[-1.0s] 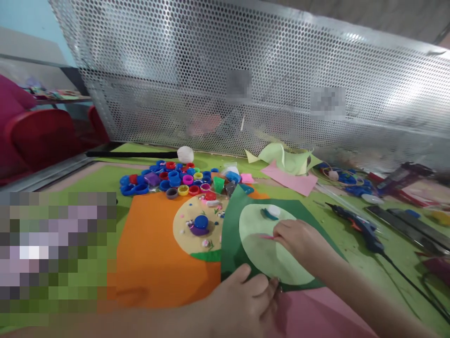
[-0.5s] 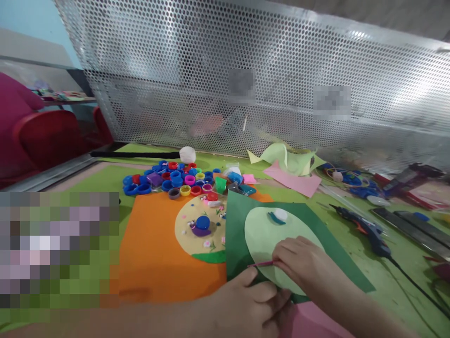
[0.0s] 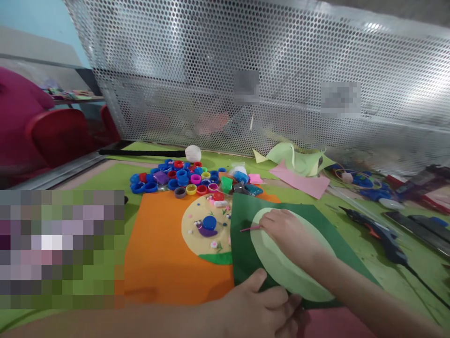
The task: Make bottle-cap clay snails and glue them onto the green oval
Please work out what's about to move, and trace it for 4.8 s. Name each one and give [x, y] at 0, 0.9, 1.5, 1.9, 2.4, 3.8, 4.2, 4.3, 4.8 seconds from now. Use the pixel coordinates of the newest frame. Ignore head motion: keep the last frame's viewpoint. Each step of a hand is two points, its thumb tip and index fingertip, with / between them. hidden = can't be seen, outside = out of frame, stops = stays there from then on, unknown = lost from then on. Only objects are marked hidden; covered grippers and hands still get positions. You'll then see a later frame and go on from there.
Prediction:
pink clay modelling stick: [257, 227] [314, 276] [308, 225] [305, 218] [315, 275] hidden [344, 246] stops
left hand: [290, 329]/[300, 316] [293, 326]/[302, 309] [292, 324]/[299, 309] [290, 323]/[300, 310] [294, 327]/[300, 309] [283, 327]/[290, 295] [287, 335]/[294, 283] outside/[295, 298] outside/[298, 297]
right hand: [271, 229]/[266, 237] [343, 277]/[327, 288] [320, 230]/[317, 231] [310, 221]/[312, 223] [347, 276]/[329, 286] unknown

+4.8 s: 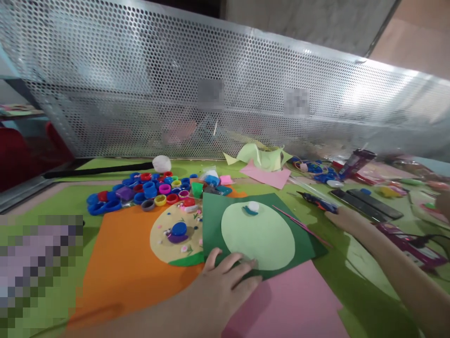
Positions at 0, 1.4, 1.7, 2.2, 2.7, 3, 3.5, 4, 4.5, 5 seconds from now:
dark blue hot glue gun: [321, 204] [321, 206] [321, 206] [322, 203] [336, 189] [323, 191] [309, 244] [296, 256] [317, 242] [314, 250]
dark green sheet with light green oval: [258, 236] [252, 231] stops
left hand: [254, 337]/[261, 278] [247, 333]/[252, 268] [269, 326]/[259, 260] [262, 309]/[253, 250] [259, 312]/[253, 247] [253, 303]/[249, 245] [244, 292]/[245, 242] [244, 293]/[246, 244] [246, 290]/[247, 244] [243, 288]/[247, 244]
right hand: [321, 207]/[325, 207] [284, 238]/[264, 237] [271, 222]/[264, 219] [320, 207]/[327, 206] [337, 192]/[329, 198] [324, 209]/[317, 201] [303, 265]/[306, 271] [296, 272]/[302, 279] [315, 257]/[339, 273] [315, 266]/[314, 271]

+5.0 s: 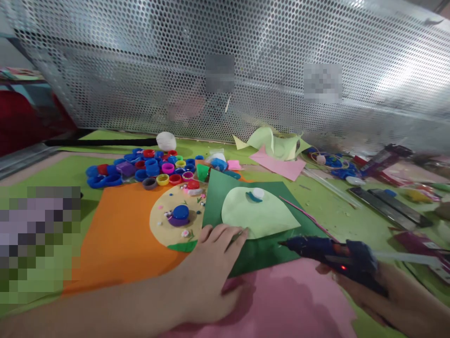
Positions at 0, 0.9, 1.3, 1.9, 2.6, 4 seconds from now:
dark blue hot glue gun: [336, 255] [345, 258] [365, 261] [359, 238] [355, 220] [355, 220]
left hand: [245, 283]/[253, 237] [243, 282]/[250, 234] [244, 280]/[249, 235] [242, 282]/[252, 253] [262, 314]/[262, 263] [257, 315]/[261, 267]
right hand: [331, 271]/[326, 274] [339, 277]/[342, 288] [359, 282]/[354, 281] unknown

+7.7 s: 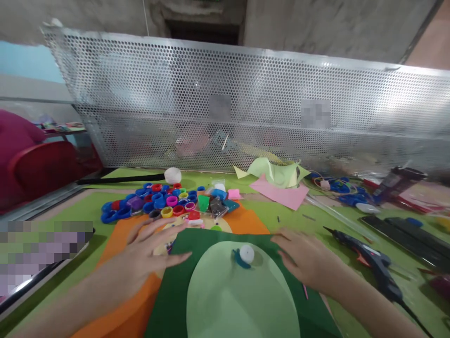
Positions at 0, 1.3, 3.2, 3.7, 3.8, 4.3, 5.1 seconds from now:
dark green sheet with light green oval: [240, 297] [247, 300] [248, 278] stops
bag of purple clay: [135, 203] [135, 203] [135, 203] [135, 201] [134, 200] [134, 198] [239, 224]
left hand: [164, 254]/[192, 257] outside/[232, 326] [151, 249]/[174, 224] [135, 217]/[137, 206] [135, 217]/[135, 207] [121, 206]/[130, 203] [233, 226]/[236, 217]
right hand: [281, 245]/[275, 243] [245, 286]/[233, 261] unknown

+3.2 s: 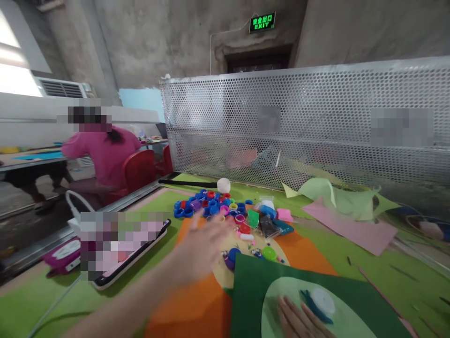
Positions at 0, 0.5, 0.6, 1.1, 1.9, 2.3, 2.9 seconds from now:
bag of purple clay: [196, 205] [198, 203] [199, 202] [201, 200] [297, 250] stops
left hand: [215, 249]/[234, 231] [198, 215]/[199, 206] [197, 215]/[198, 206] [194, 205]/[198, 203] [290, 250]/[293, 240] [274, 218]/[276, 209] [273, 230]/[276, 220]

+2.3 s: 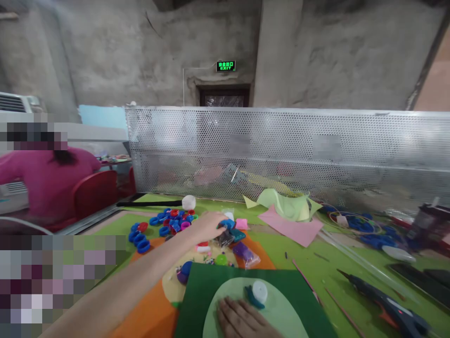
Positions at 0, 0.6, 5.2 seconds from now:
bag of black clay: [225, 238] [224, 237] [243, 315]
left hand: [228, 229]/[230, 221] [227, 240]/[230, 231] unknown
right hand: [230, 330]/[218, 311] [233, 333]/[217, 314] [229, 333]/[230, 309]

